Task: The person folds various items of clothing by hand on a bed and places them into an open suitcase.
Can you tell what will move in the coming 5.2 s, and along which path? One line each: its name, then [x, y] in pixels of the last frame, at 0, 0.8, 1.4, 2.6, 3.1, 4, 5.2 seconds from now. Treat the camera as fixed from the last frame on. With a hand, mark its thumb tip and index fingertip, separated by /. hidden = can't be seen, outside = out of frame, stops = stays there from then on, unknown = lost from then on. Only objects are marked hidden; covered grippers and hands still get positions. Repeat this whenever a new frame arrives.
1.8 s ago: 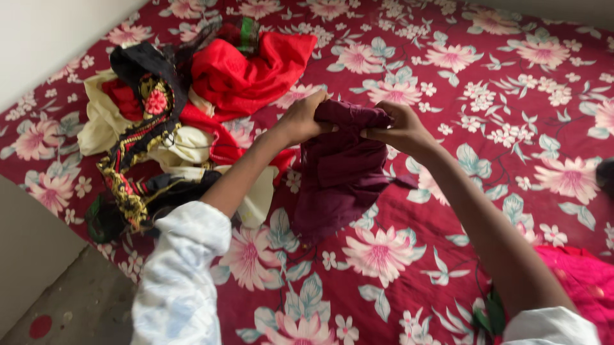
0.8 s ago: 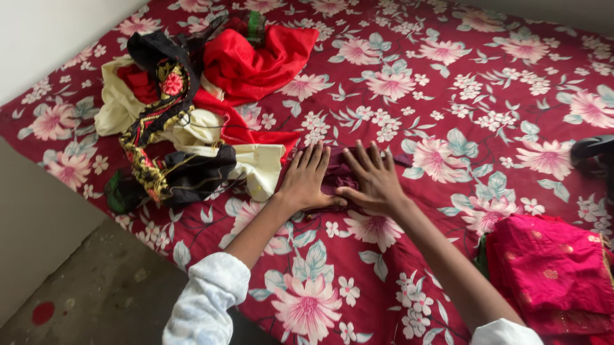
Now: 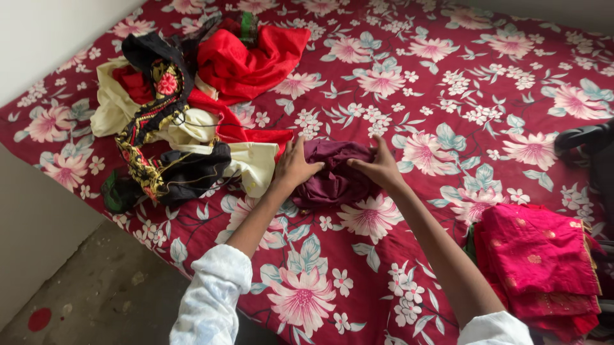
maroon garment: [334, 172] [368, 183] [489, 241] [474, 224] [477, 235] [492, 239] [488, 242]
left hand: [323, 166]/[301, 134] [370, 173]/[365, 156] [536, 230]/[552, 206] [509, 250]/[535, 220] [485, 255]/[513, 235] [493, 241]/[483, 223] [454, 268]/[487, 227]
right hand: [351, 161]/[372, 135] [406, 172]/[400, 163] [556, 276]/[566, 269] [467, 250]/[538, 235] [483, 261]/[528, 239] [482, 273]/[487, 266] [448, 288]/[475, 253]

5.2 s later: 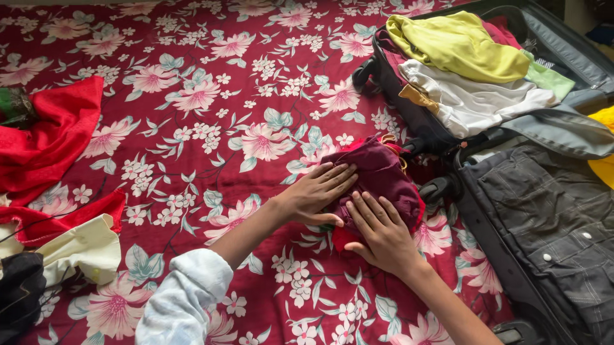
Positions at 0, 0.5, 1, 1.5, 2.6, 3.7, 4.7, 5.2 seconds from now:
maroon garment: [376, 180] [387, 180] [380, 183] [395, 181] stops
black embroidered blouse: [19, 292] [19, 292] [19, 292] [19, 292] [19, 292] [37, 290] [125, 155] [123, 135]
left hand: [345, 221]/[356, 172] [380, 176]/[391, 146] [379, 182]/[387, 145] [332, 169]/[337, 141] [67, 277]/[30, 258] [119, 289]/[122, 282] [66, 234]/outside outside
right hand: [344, 242]/[351, 200] [355, 237]/[361, 203] [358, 229]/[357, 209] [334, 201]/[327, 181] [93, 278]/[43, 254] [48, 239]/[68, 255] [97, 76]/[65, 57] unknown

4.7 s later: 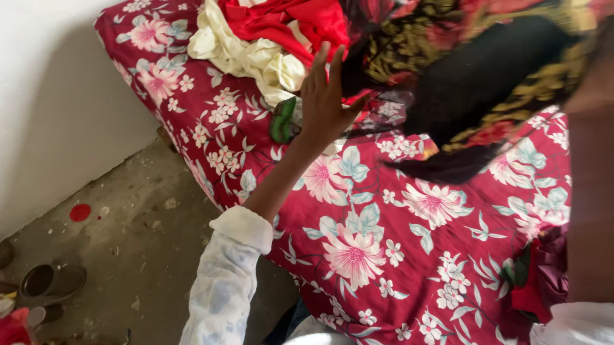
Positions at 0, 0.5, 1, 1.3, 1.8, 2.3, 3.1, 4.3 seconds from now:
black embroidered blouse: [470, 77] [533, 69] [539, 57] [480, 117] [499, 84] [535, 86] [467, 127] [477, 91]
left hand: [363, 95]/[343, 54] outside [483, 11]/[473, 27] [440, 75]/[435, 54] [457, 24]/[458, 24] [505, 30]/[496, 43] [426, 129]/[430, 115] [450, 23]/[447, 25]

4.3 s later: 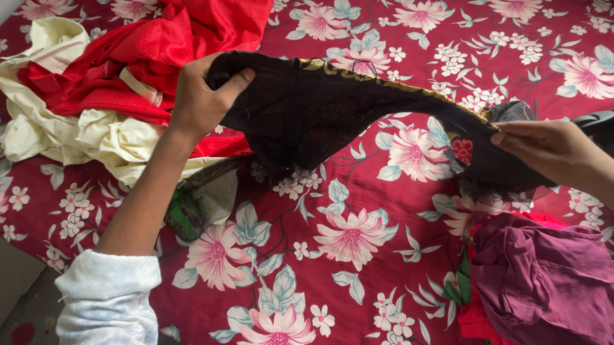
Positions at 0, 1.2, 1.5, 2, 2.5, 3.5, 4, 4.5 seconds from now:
black embroidered blouse: [355, 101] [313, 4] [443, 74] [379, 186] [378, 196] [369, 164] [376, 155] [384, 139]
right hand: [505, 142]/[499, 132] [548, 116]/[548, 98] [541, 138]/[535, 117] [507, 184]/[500, 166] [406, 191]/[400, 169] [428, 160]/[464, 133] [463, 88]/[489, 58] [466, 90]/[457, 84]

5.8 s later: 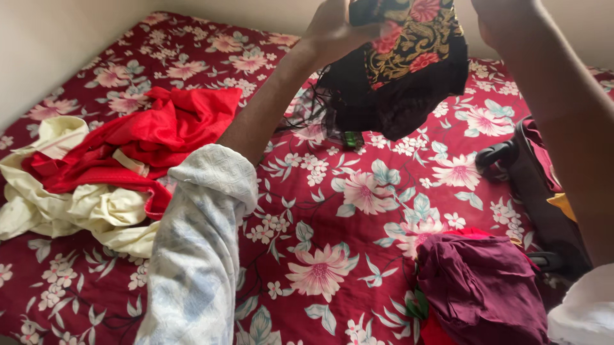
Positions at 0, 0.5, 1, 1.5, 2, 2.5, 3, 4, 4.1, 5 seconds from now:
black embroidered blouse: [403, 62] [418, 97] [395, 87] [372, 54] [369, 200] [369, 215] [364, 213] [362, 215] [362, 211] [357, 217]
left hand: [385, 28]/[371, 5] [359, 100]/[358, 64] [348, 86]/[333, 84] [333, 45]/[325, 31] [326, 228]/[322, 232] [344, 184]/[329, 168] [311, 179]/[288, 171] [375, 213]/[382, 187] [373, 224]/[376, 197] [337, 197]/[325, 159]
right hand: [440, 5]/[446, 5] [441, 10]/[445, 13] [444, 7]/outside [477, 82]/[483, 66] [441, 255]/[440, 241] [356, 198]/[352, 167] [355, 225]/[347, 188] [348, 228]/[342, 205] [349, 237]/[348, 226] [365, 199]/[368, 168]

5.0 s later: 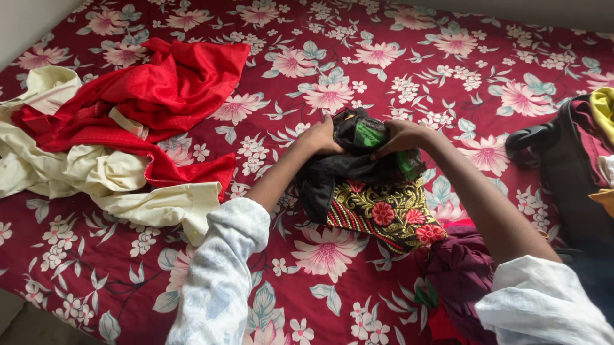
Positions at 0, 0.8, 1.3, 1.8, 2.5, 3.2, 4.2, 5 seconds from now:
left hand: [344, 156]/[332, 112] [330, 185]/[337, 172] [365, 193]/[365, 143] [350, 186]/[341, 135] [341, 194]/[324, 159] [325, 179]/[331, 177] [299, 175]/[290, 167] [347, 174]/[349, 135]
right hand: [375, 157]/[380, 123] [396, 190]/[381, 181] [386, 214]/[399, 207] [384, 199]/[403, 192] [394, 158]/[397, 142] [386, 192]/[385, 160] [401, 209]/[391, 169] [371, 198]/[368, 152]

